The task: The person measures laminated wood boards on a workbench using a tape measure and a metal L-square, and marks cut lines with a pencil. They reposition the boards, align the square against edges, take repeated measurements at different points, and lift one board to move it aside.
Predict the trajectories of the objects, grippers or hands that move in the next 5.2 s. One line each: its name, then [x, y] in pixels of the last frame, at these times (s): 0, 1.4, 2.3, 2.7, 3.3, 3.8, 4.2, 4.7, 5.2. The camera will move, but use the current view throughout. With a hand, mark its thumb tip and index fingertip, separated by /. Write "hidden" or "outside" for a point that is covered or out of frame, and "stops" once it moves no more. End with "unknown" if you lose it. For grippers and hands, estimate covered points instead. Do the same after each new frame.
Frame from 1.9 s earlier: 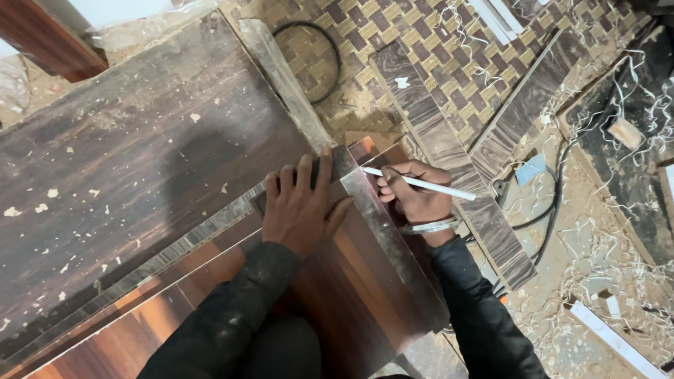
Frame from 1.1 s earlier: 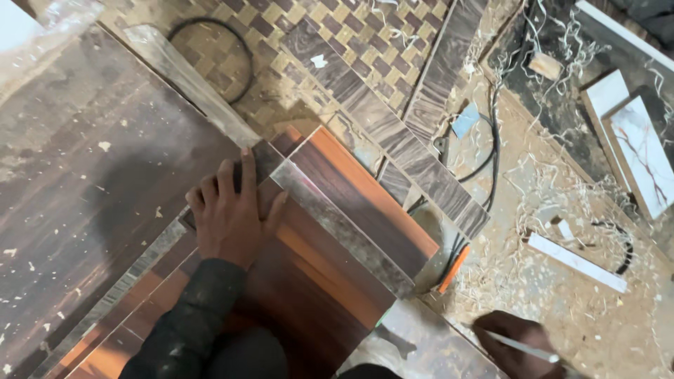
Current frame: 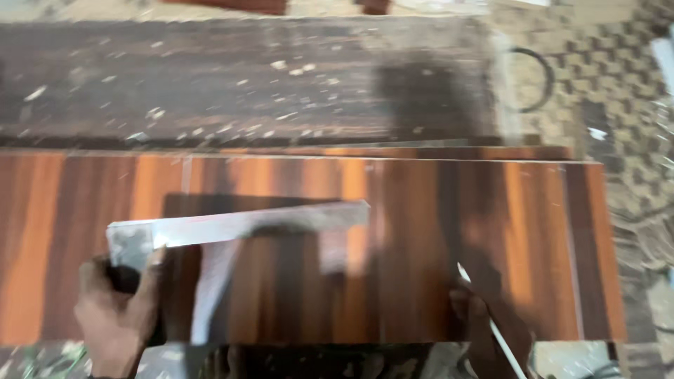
white pencil: [495, 328] [418, 208] [435, 219] [430, 210] [381, 148] [349, 188] [357, 193] [363, 190] [371, 184]
metal L-square: [205, 227] hidden outside stops
orange-brown striped laminated board: [253, 268] [253, 268] [257, 245] [254, 228] [260, 207] [272, 178] [280, 173] [283, 167] [267, 163]
left hand: [157, 262]/[126, 268] [177, 331]/[147, 302] [193, 328]/[141, 272] [197, 321]/[158, 259] [216, 297]/[164, 235] [244, 271]/[188, 215] [249, 267]/[194, 212] [247, 267]/[194, 213] [174, 309]/[144, 280]
right hand: [476, 297]/[465, 285] [416, 192]/[408, 189] [417, 207]/[424, 202] [404, 211]/[416, 198] [359, 159]/[366, 136] [328, 198]/[335, 175] [334, 198]/[346, 171] [343, 193]/[355, 174] [342, 179]/[353, 158]

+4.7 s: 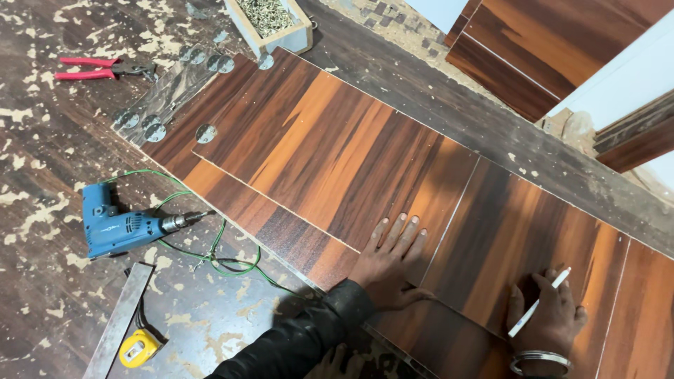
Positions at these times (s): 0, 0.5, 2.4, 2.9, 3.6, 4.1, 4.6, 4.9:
white pencil: [539, 302] [543, 300] [373, 237] [330, 276] [392, 210] [376, 175] [357, 154] [358, 135]
yellow tape measure: [138, 348] [138, 348] [138, 348] [155, 322] [334, 196] [321, 155] [324, 135] [328, 122]
orange-brown striped laminated board: [469, 234] [459, 224] [462, 249] stops
left hand: [432, 300]/[420, 232] [370, 294]/[359, 256] outside/[118, 369] [176, 336]/[159, 294] [341, 209]/[344, 195] [329, 164]/[331, 158] [332, 130]/[339, 135] [329, 119]/[326, 134]
right hand: [515, 291]/[538, 284] [516, 278]/[536, 267] [348, 294]/[353, 261] [295, 284]/[298, 241] [357, 201]/[355, 194] [347, 174]/[345, 166] [323, 156]/[343, 129] [330, 131]/[333, 116]

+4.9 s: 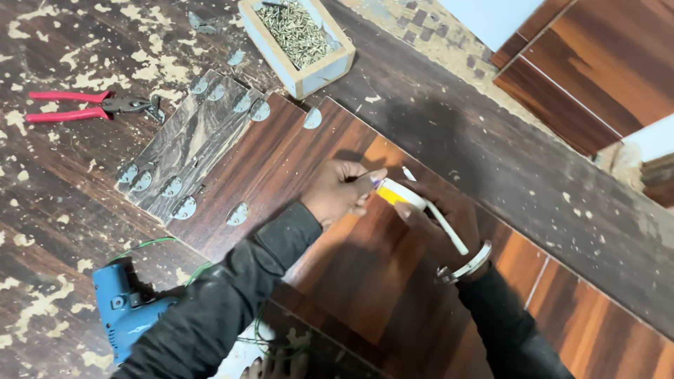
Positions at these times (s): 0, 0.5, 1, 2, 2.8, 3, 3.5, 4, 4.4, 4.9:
white pencil: [436, 212] [499, 221] [520, 248] [480, 199] [449, 182] stops
yellow tape measure: [398, 195] [468, 202] [488, 218] hidden [502, 234] stops
left hand: [384, 176]/[379, 190] [311, 96]/[295, 103] [317, 112]/[302, 110] [459, 276]/[462, 221] [458, 282]/[460, 231] [452, 290]/[455, 239] [452, 293]/[453, 240] [454, 286]/[456, 233] [450, 288]/[455, 235] [449, 288]/[452, 234]
right hand: [401, 206]/[400, 183] [468, 214]/[475, 195] [489, 237]/[498, 224] [486, 170]/[454, 170] [415, 168]/[410, 161] stops

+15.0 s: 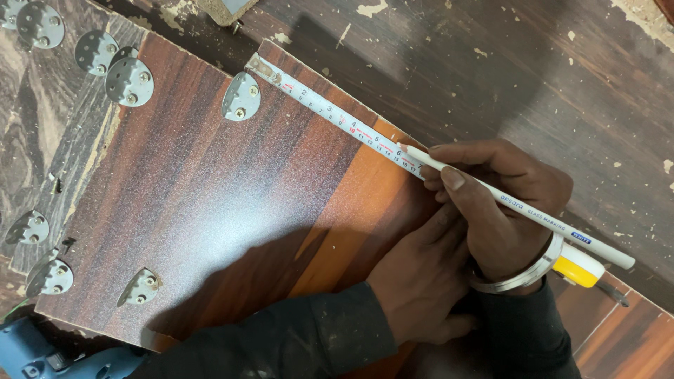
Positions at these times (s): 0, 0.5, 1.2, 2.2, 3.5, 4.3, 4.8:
white pencil: [516, 205] [520, 206] [528, 208] [530, 205] [529, 206] [529, 206] [515, 205]
right hand: [456, 170]/[444, 148] [460, 170]/[446, 150] [468, 175]/[451, 154] [469, 172]/[451, 153] [470, 172]/[453, 155] [470, 173]/[453, 156] [455, 171]/[446, 149]

